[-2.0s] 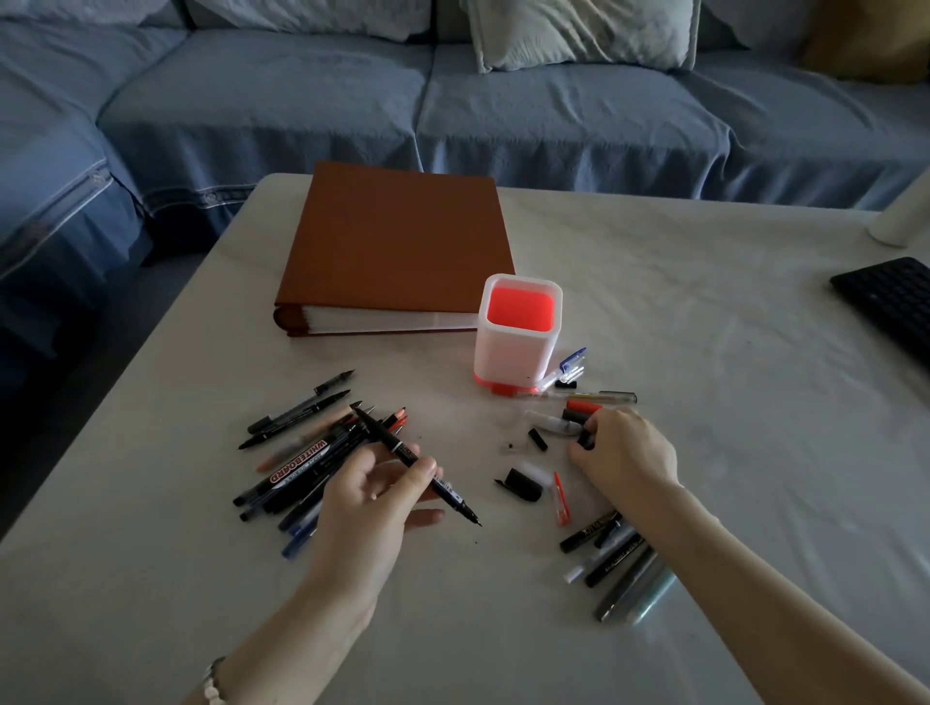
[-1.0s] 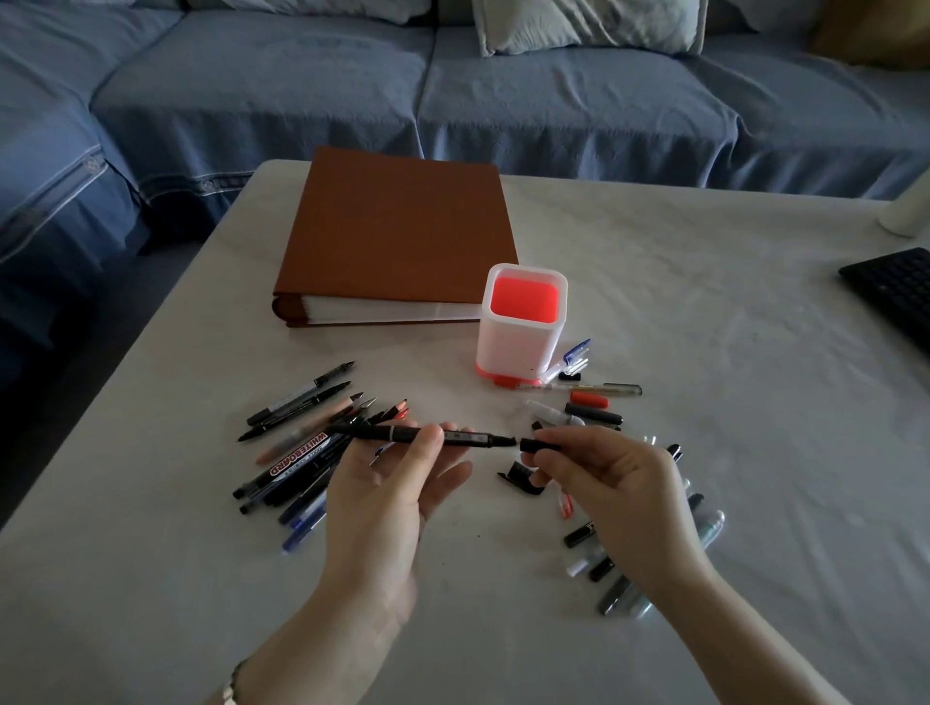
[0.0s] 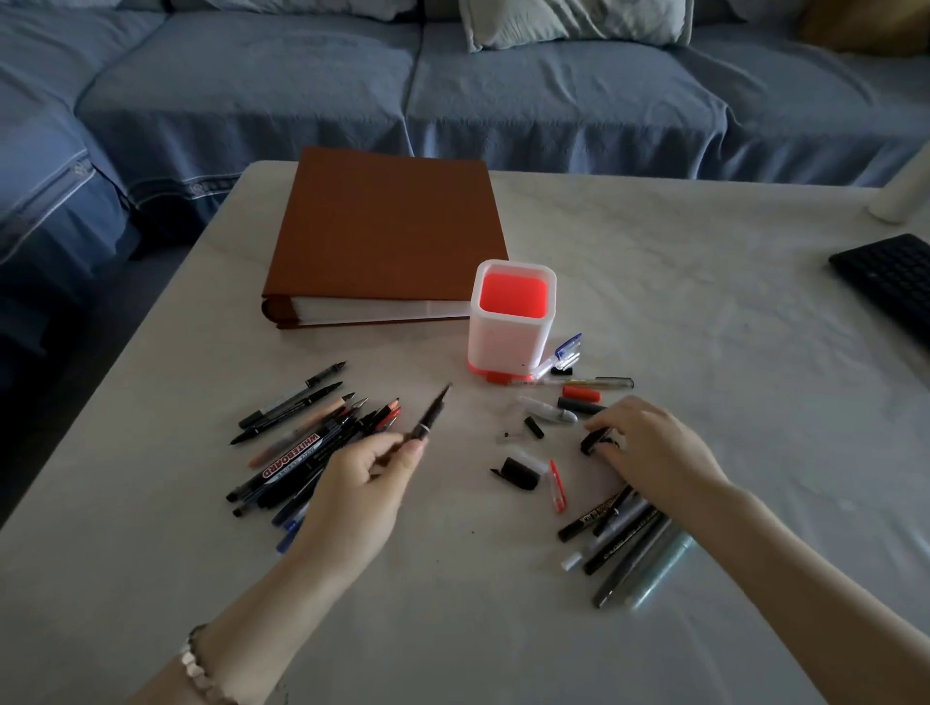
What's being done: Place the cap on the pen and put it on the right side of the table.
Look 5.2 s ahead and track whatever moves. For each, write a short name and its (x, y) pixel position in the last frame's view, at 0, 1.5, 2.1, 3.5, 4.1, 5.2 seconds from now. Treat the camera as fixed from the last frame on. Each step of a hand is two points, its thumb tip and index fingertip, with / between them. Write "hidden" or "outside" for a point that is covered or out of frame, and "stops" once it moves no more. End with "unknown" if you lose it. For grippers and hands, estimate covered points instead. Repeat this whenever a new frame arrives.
black twin-tip marker: (411, 438) (475, 500) (459, 492) (491, 513) (590, 492) (607, 488)
small black marker cap: hidden hidden hidden (445, 513) (547, 507) hidden
black pen cap with clip: (596, 439) (550, 481) (552, 443) stops
long black marker cap: hidden hidden (609, 466) (554, 484) (636, 473) (659, 455)
blue-gray rollerball pen: (287, 499) (287, 499) (287, 499) (287, 499) hidden (417, 471)
left hand: (418, 433)/(430, 455) (494, 508)/(508, 513) (454, 489)/(458, 514) (506, 502)/(532, 514) (357, 508)/(358, 490) (434, 465)/(449, 454)
right hand: (599, 439)/(579, 418) (548, 479)/(523, 463) (585, 420)/(573, 400) (529, 489)/(515, 480) (627, 475)/(615, 463) (518, 448)/(524, 437)

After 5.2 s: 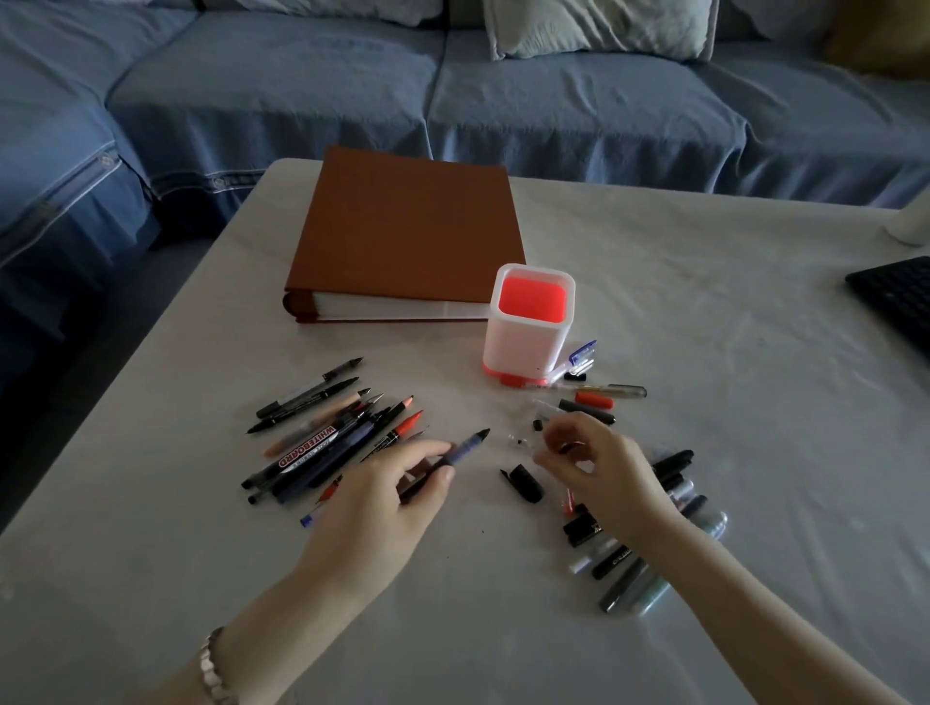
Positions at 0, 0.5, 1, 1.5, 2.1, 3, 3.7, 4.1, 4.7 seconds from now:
blue-gray rollerball pen: (443, 464) (489, 479) (507, 520) (544, 536) (603, 478) stops
frosted clear pen cap: (549, 454) (581, 452) (572, 504) (620, 475) (652, 456) (660, 455) stops
blue-grip ballpoint pen: (353, 481) (353, 481) (353, 481) (353, 481) (393, 472) (443, 445) (519, 483) (538, 478) (543, 501)
clear and blue pen cap: (581, 353) (581, 353) (581, 353) (581, 353) (581, 353) (627, 358) (611, 431) (583, 454) (581, 488)
left hand: (452, 462)/(468, 451) (496, 492)/(517, 465) (518, 536)/(515, 522) (528, 536)/(527, 552) (371, 519)/(377, 507) (445, 452)/(456, 451) (511, 493)/(538, 481) (527, 497)/(541, 491) (527, 505)/(538, 526)
right hand: (533, 450)/(539, 439) (577, 462)/(575, 452) (545, 517)/(528, 478) (552, 537)/(530, 520) (640, 443)/(612, 433) (616, 370)/(610, 354) (607, 428)/(610, 401) (572, 458)/(580, 436) (562, 497)/(567, 475)

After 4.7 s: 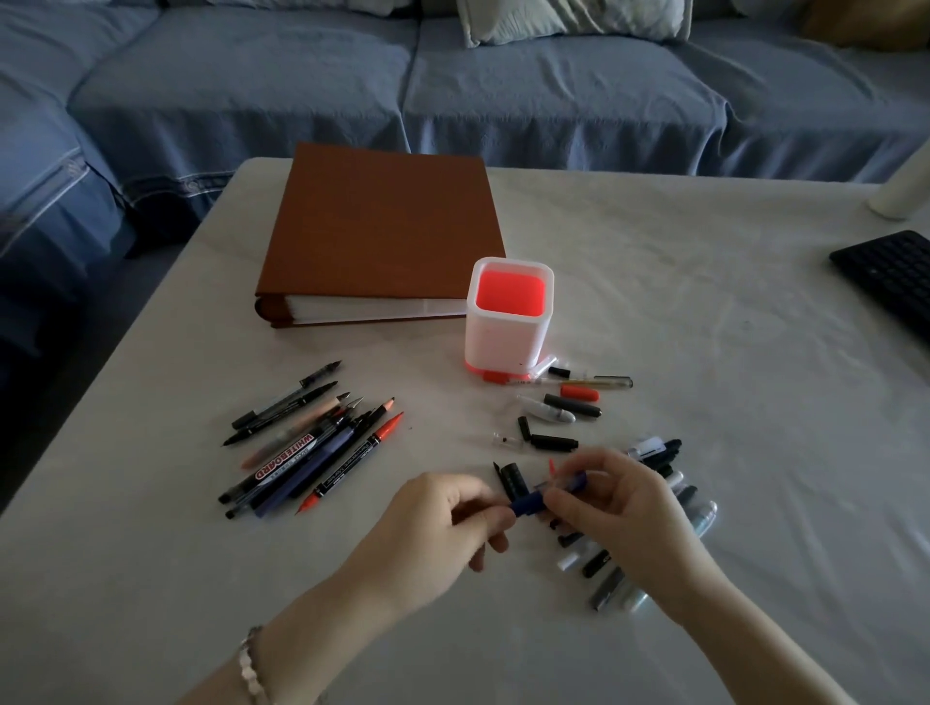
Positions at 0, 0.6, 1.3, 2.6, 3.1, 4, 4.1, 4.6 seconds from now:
blue-grip ballpoint pen: (516, 509) (589, 517) (556, 529) stops
clear and blue pen cap: (564, 487) (646, 478) (628, 494) hidden hidden hidden hidden hidden
red and black twin-tip marker: (350, 462) (373, 458) (415, 462) (494, 506) (480, 497) (340, 451) (353, 443) (401, 422)
long red marker cap: (578, 392) (578, 392) (577, 397) (551, 493) (529, 494) (307, 388) (296, 396) (318, 415)
small red marker cap: (496, 376) (496, 376) (496, 376) (496, 376) (496, 376) (495, 395) (508, 406) (517, 444)
left hand: (509, 507)/(520, 529) (348, 521)/(354, 498) (418, 461)/(422, 448) (491, 510)/(506, 501) (467, 506)/(472, 507) (347, 429)/(351, 413) (348, 418)/(348, 413) (386, 415)/(378, 385)
right hand: (544, 497)/(549, 474) (632, 460)/(624, 449) (571, 394)/(578, 398) (556, 493)/(521, 469) (530, 487)/(507, 486) (505, 397)/(502, 398) (512, 405)/(511, 408) (521, 438)/(523, 426)

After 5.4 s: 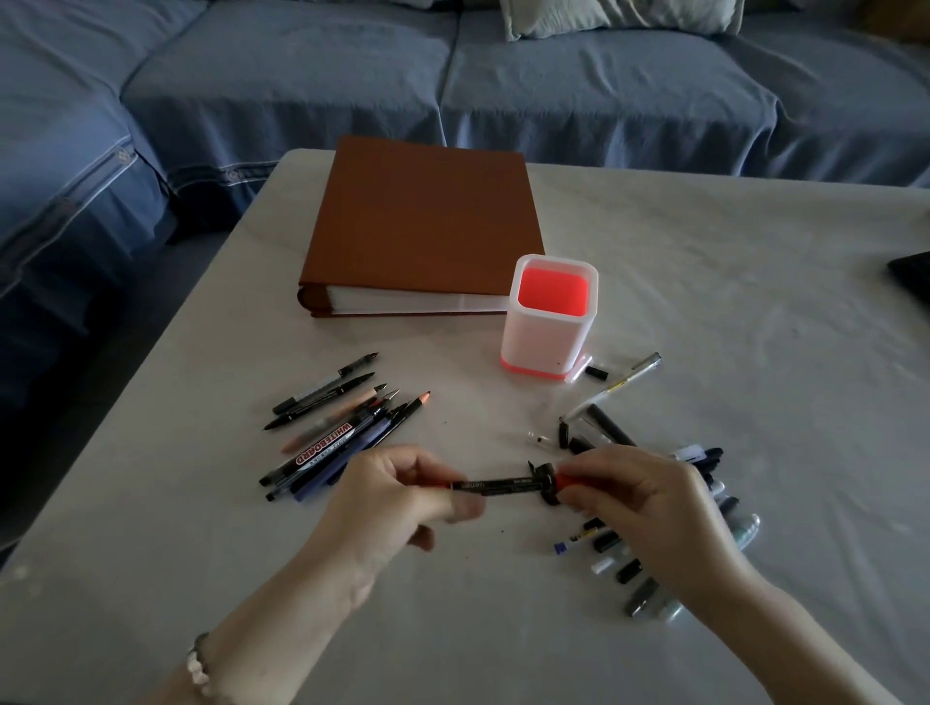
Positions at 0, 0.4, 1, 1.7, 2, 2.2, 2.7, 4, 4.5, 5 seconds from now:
red and black twin-tip marker: (498, 487) (528, 507) (544, 479) (587, 455) (574, 504) (663, 462) (678, 490) (640, 487) stops
long red marker cap: hidden hidden (469, 502) (506, 485) (520, 479) (628, 421) (715, 448) stops
small red marker cap: (568, 481) (588, 507) (611, 474) (644, 428) (642, 473) (641, 496) (640, 540) (612, 502) stops
clear gel pen with yellowish refill: (613, 387) (613, 387) (613, 387) (613, 387) (613, 387) (613, 387) (635, 377) hidden hidden hidden
black pencil with pink tip: (385, 433) (385, 433) (385, 433) (385, 433) (385, 433) (385, 433) (385, 433) (385, 433) (409, 445) (464, 455)
clear pencil cap: hidden hidden hidden hidden hidden hidden hidden (612, 390) (606, 396) (576, 409)
left hand: (486, 508)/(471, 493) (516, 516)/(500, 523) (530, 497)/(509, 514) (544, 476)/(552, 520) (577, 512)/(569, 516) (600, 425)/(580, 425) (605, 378)/(612, 376) (384, 459)/(384, 432) (382, 498)/(377, 487) (451, 469)/(447, 479)
right hand: (556, 492)/(542, 469) (580, 513)/(558, 497) (610, 450)/(609, 492) (665, 375)/(662, 459) (558, 511)/(553, 515) (656, 475)/(647, 477) (671, 467)/(659, 446) (697, 519)/(677, 481) (631, 392)/(591, 372) (577, 400)/(576, 396)

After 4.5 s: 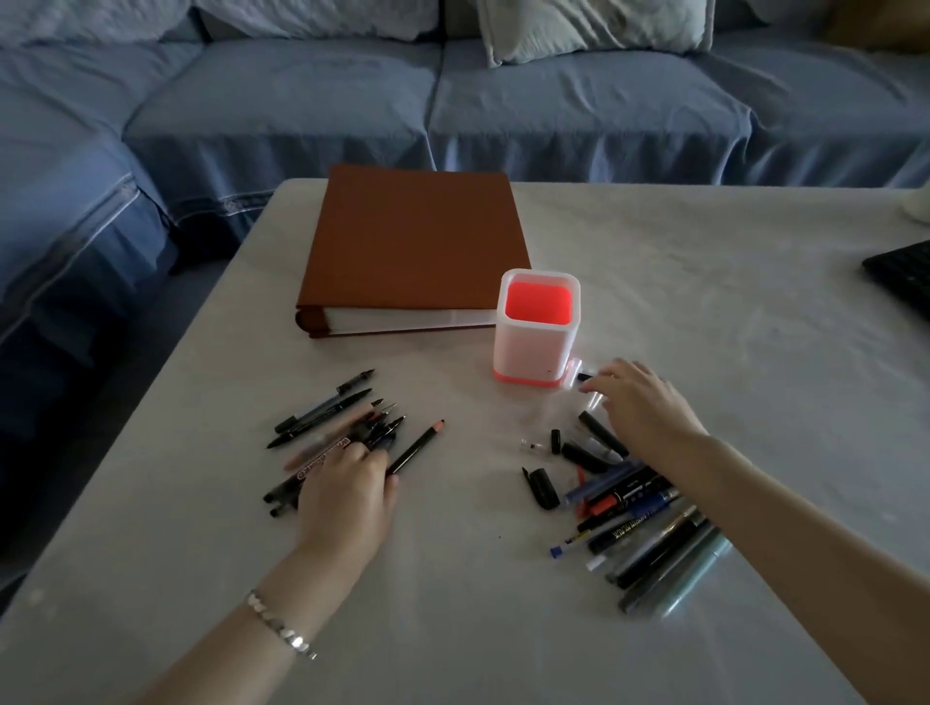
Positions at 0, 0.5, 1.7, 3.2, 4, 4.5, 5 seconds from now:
black pencil with pink tip: (404, 456) (454, 461) (565, 498) (613, 510) stops
clear pencil cap: (593, 401) (560, 414) hidden hidden hidden hidden hidden
blue-gray rollerball pen: (342, 473) (342, 473) hidden (477, 461) (521, 498) (532, 510) (541, 533)
frosted clear pen cap: (571, 374) (571, 374) (571, 374) (603, 412) (581, 471) (591, 493) hidden
left hand: (381, 510)/(374, 499) (444, 477)/(440, 487) (406, 474)/(403, 471) (478, 469)/(492, 472) (524, 513)/(549, 504) (538, 519)/(552, 503) (532, 542)/(539, 537)
right hand: (617, 395)/(578, 378) (561, 404)/(559, 401) (615, 494)/(600, 484) (614, 406)/(595, 403) (591, 453)/(563, 452) (601, 467)/(599, 501) (548, 536)/(525, 521)

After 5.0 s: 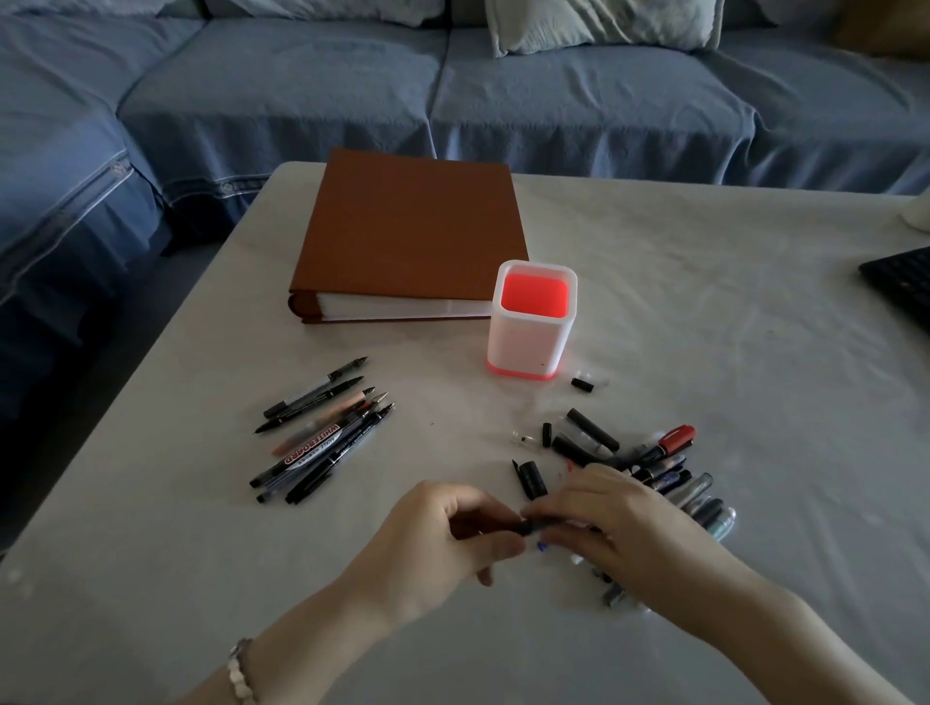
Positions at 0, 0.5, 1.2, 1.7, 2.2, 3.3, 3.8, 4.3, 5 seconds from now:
blue-gray rollerball pen: (530, 525) (636, 501) (626, 510) (615, 519) (615, 519) (615, 519) (615, 519) hidden hidden
black twin-tip marker: (340, 455) (361, 430) (426, 451) (482, 451) (517, 469) (516, 526) (629, 492) (660, 478) hidden
small black marker cap: (546, 435) (546, 435) (548, 426) (578, 412) (580, 452) hidden hidden hidden hidden
thick black labeled marker: (308, 446) (308, 446) (308, 446) (308, 446) (308, 446) (308, 446) (341, 435) (402, 441) (475, 483)
thick black marker cap: (530, 478) (530, 478) (530, 478) (530, 478) (530, 478) (530, 478) (530, 478) (529, 475) (571, 438)
left hand: (520, 533)/(527, 529) (335, 517)/(337, 482) (404, 467)/(413, 445) (483, 469)/(497, 450) (512, 490)/(527, 462) (519, 528)/(515, 523) (324, 472)/(323, 446) (398, 452)/(401, 433) (490, 496)/(514, 465)
right hand: (537, 528)/(514, 513) (662, 497)/(647, 483) (542, 416)/(555, 426) (585, 418)/(578, 412) (573, 455)/(560, 447) (528, 522)/(492, 510) (667, 493)/(641, 477) (513, 469)/(524, 438) (588, 396)/(562, 426)

